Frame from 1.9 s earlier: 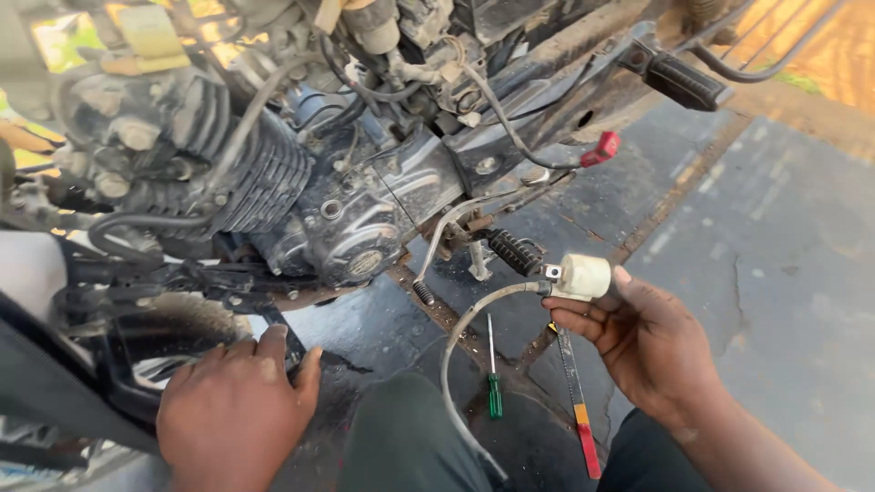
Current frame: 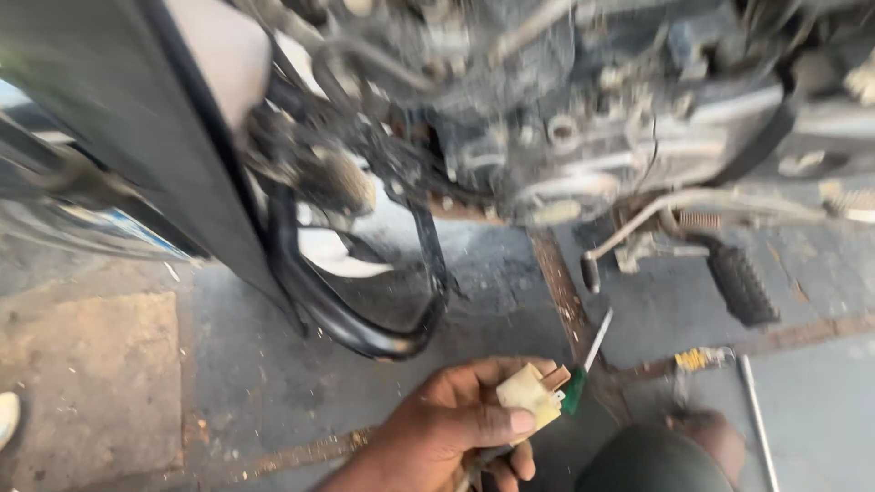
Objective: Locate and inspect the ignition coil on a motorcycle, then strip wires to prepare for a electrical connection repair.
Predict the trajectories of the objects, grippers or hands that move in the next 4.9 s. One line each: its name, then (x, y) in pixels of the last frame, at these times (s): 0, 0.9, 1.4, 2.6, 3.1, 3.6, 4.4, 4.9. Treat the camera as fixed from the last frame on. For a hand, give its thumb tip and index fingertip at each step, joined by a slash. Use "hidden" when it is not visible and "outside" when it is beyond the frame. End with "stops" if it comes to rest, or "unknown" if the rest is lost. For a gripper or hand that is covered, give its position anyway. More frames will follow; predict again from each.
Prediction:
cream ignition coil with cable: (530, 399) (563, 436) (587, 420) (546, 364) (528, 346) (529, 352) (535, 345) (526, 354)
hacksaw blade with red and yellow end: (681, 391) (657, 440) (659, 414) (608, 336) (594, 364) (615, 383) (576, 322) (615, 373)
left hand: (522, 406)/(555, 380) (576, 401)/(603, 388) (601, 364)/(613, 383) (541, 320)/(571, 326) (519, 297)/(560, 298) (522, 306)/(551, 314) (527, 299)/(541, 313) (520, 309)/(555, 314)
right hand: (689, 472)/(699, 468) outside/(721, 376) (658, 460)/(694, 349) (617, 386)/(645, 327) (609, 404)/(630, 364) (608, 413)/(657, 363) (594, 394)/(615, 330) (623, 409)/(660, 357)

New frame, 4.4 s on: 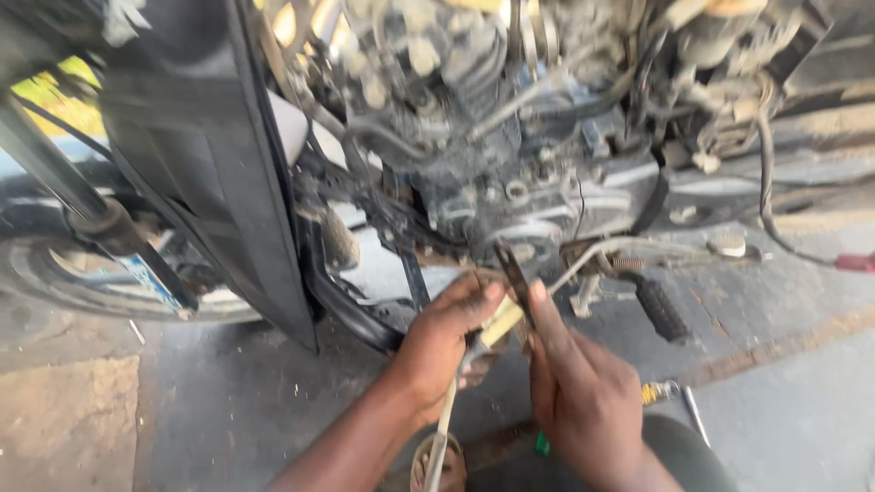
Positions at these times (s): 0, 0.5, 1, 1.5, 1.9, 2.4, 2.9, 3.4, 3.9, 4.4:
hacksaw blade with red and yellow end: (524, 298) (551, 332) (525, 295) (541, 322) (538, 331) (534, 331) (543, 335) (562, 353) (520, 303) (532, 342)
left hand: (494, 287)/(503, 301) (490, 290)/(511, 299) (498, 298)/(513, 308) (490, 293)/(509, 302) (493, 292)/(506, 307) (489, 283)/(511, 299) (482, 279)/(519, 281) (488, 292)/(514, 300) (479, 281)/(502, 295) (493, 300)/(511, 308)
right hand: (540, 350)/(544, 295) (559, 361)/(573, 314) (548, 361)/(547, 302) (554, 374)/(560, 322) (555, 371)/(553, 317) (555, 376)/(554, 322) (568, 386)/(567, 333) (569, 392)/(581, 345) (542, 359)/(542, 302) (553, 368)/(547, 320)

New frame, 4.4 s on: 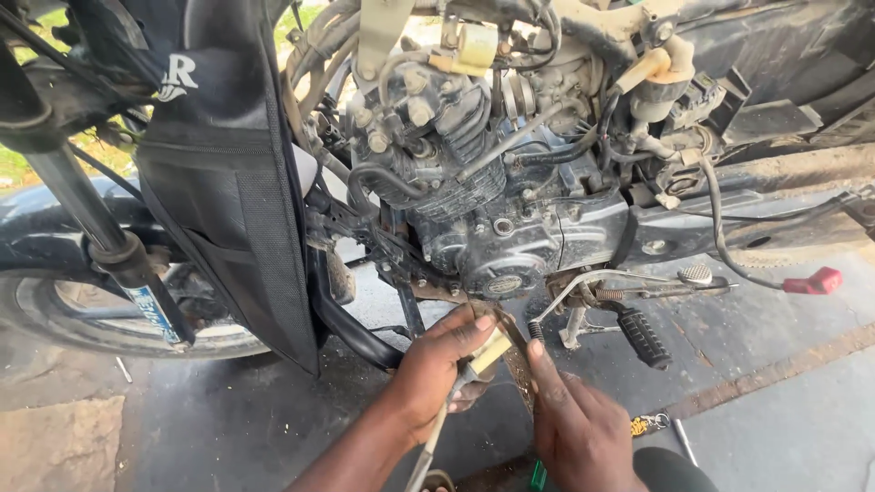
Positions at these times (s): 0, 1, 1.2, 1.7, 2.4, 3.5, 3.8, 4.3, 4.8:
cream ignition coil with cable: (489, 350) (493, 352) (492, 354) (484, 341) (489, 350) (507, 347) stops
hacksaw blade with red and yellow end: (522, 358) (535, 353) (521, 334) (532, 373) (517, 348) (552, 377) (538, 373) (546, 375) (542, 359)
left hand: (486, 320)/(502, 327) (488, 320)/(508, 329) (489, 321)/(505, 330) (476, 309)/(501, 322) (484, 316)/(502, 327) (512, 365)/(540, 309) (507, 362)/(516, 303) (504, 356)/(513, 295) (506, 359)/(520, 302)
right hand: (542, 383)/(535, 336) (544, 386)/(547, 342) (535, 372)/(541, 326) (547, 405)/(546, 364) (526, 374)/(530, 318) (539, 396)/(556, 323) (529, 382)/(543, 314) (542, 391)/(548, 323) (538, 379)/(541, 316)

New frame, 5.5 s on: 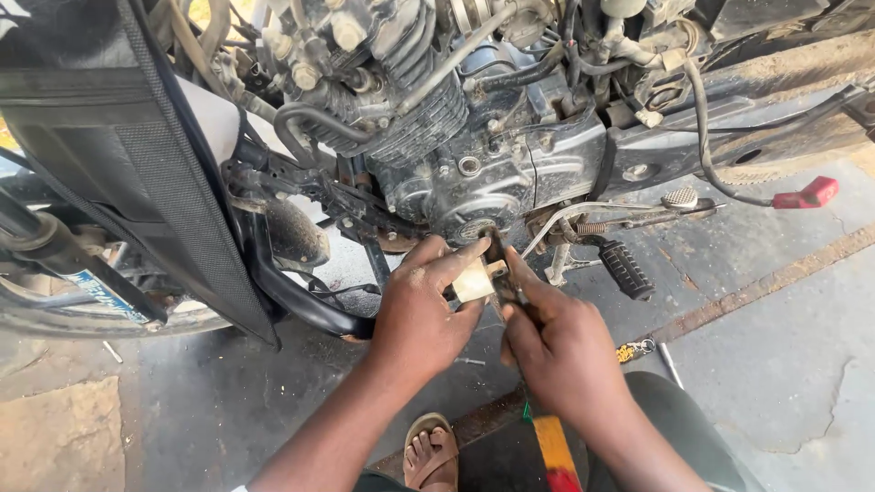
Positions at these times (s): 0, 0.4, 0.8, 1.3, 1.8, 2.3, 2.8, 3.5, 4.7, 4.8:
cream ignition coil with cable: (472, 280) (474, 281) (470, 283) (467, 283) (471, 272) (470, 277) (466, 271) (469, 295) (489, 350) (488, 349)
hacksaw blade with red and yellow end: (511, 298) (513, 302) (509, 310) (498, 291) (509, 302) (513, 296) (508, 306) (496, 266) (524, 348) (524, 348)
left hand: (479, 300)/(483, 239) (480, 296)/(487, 235) (478, 297)/(485, 239) (473, 303)/(478, 239) (477, 289)/(486, 226) (484, 294)/(491, 233) (482, 292)/(490, 229) (464, 263)/(489, 250) (489, 342)/(508, 331) (496, 374)/(501, 319)
right hand: (509, 312)/(506, 246) (514, 320)/(513, 251) (511, 330)/(506, 261) (504, 316)/(508, 244) (511, 318)/(513, 247) (517, 306)/(518, 240) (511, 326)/(508, 259) (530, 299)/(516, 237) (573, 360)/(581, 349) (576, 360)/(576, 348)

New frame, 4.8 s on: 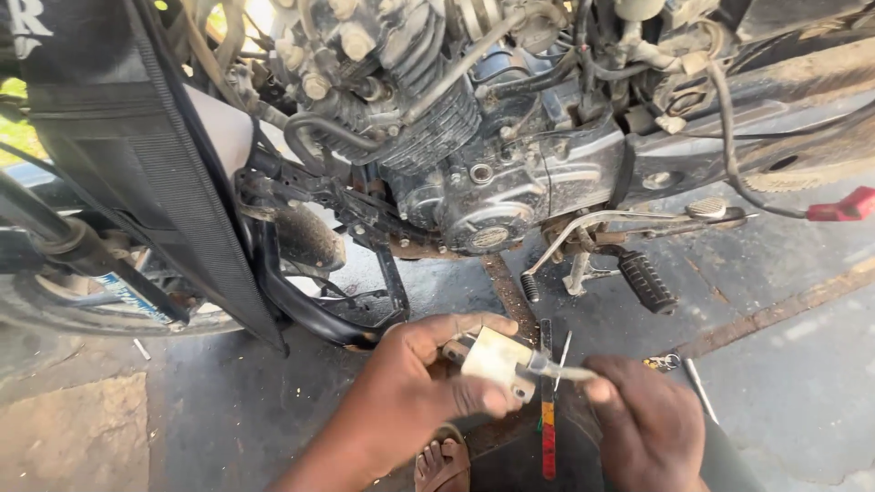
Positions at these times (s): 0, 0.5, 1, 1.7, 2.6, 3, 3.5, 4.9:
cream ignition coil with cable: (498, 362) (506, 399) (518, 422) (514, 393) (466, 339) (471, 328) (472, 344) (452, 344)
left hand: (503, 390)/(511, 332) (485, 350)/(533, 378) (543, 473)/(566, 416) (526, 404)/(534, 401) (485, 367)/(467, 320) (476, 344)/(489, 304) (491, 367)/(479, 328) (466, 370)/(462, 311)
right hand: (590, 379)/(591, 366) (573, 398)/(571, 363) (579, 404)/(581, 393) (572, 396)/(570, 380) (514, 365)/(507, 399) (522, 349)/(538, 342) (536, 370)/(555, 370) (311, 355)/(299, 356)

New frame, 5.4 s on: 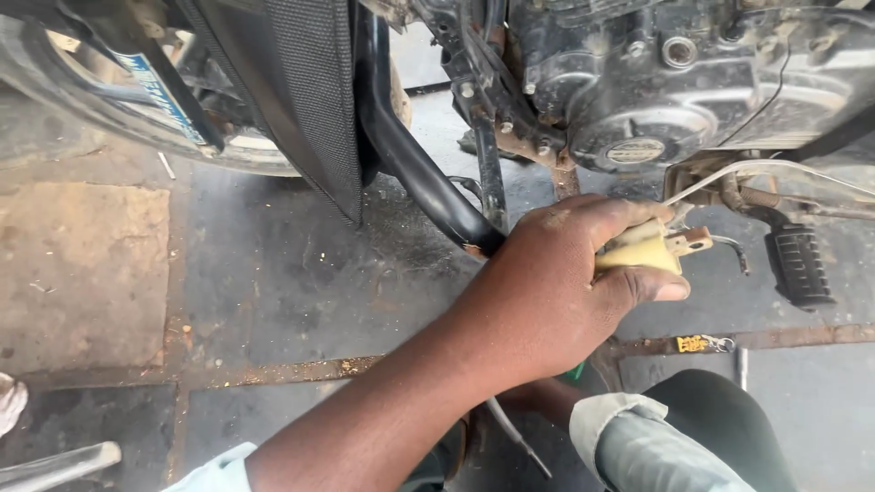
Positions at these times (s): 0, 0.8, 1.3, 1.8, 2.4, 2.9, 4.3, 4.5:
cream ignition coil with cable: (640, 251) (673, 212) (732, 258) (701, 253) (701, 233) (690, 250) (681, 252) (673, 256)
left hand: (679, 294)/(654, 217) (710, 220)/(715, 189) (798, 311)/(794, 246) (764, 298)/(734, 243) (764, 275)/(742, 231) (749, 294)/(721, 249) (733, 295)/(699, 249) (734, 293)/(689, 248)

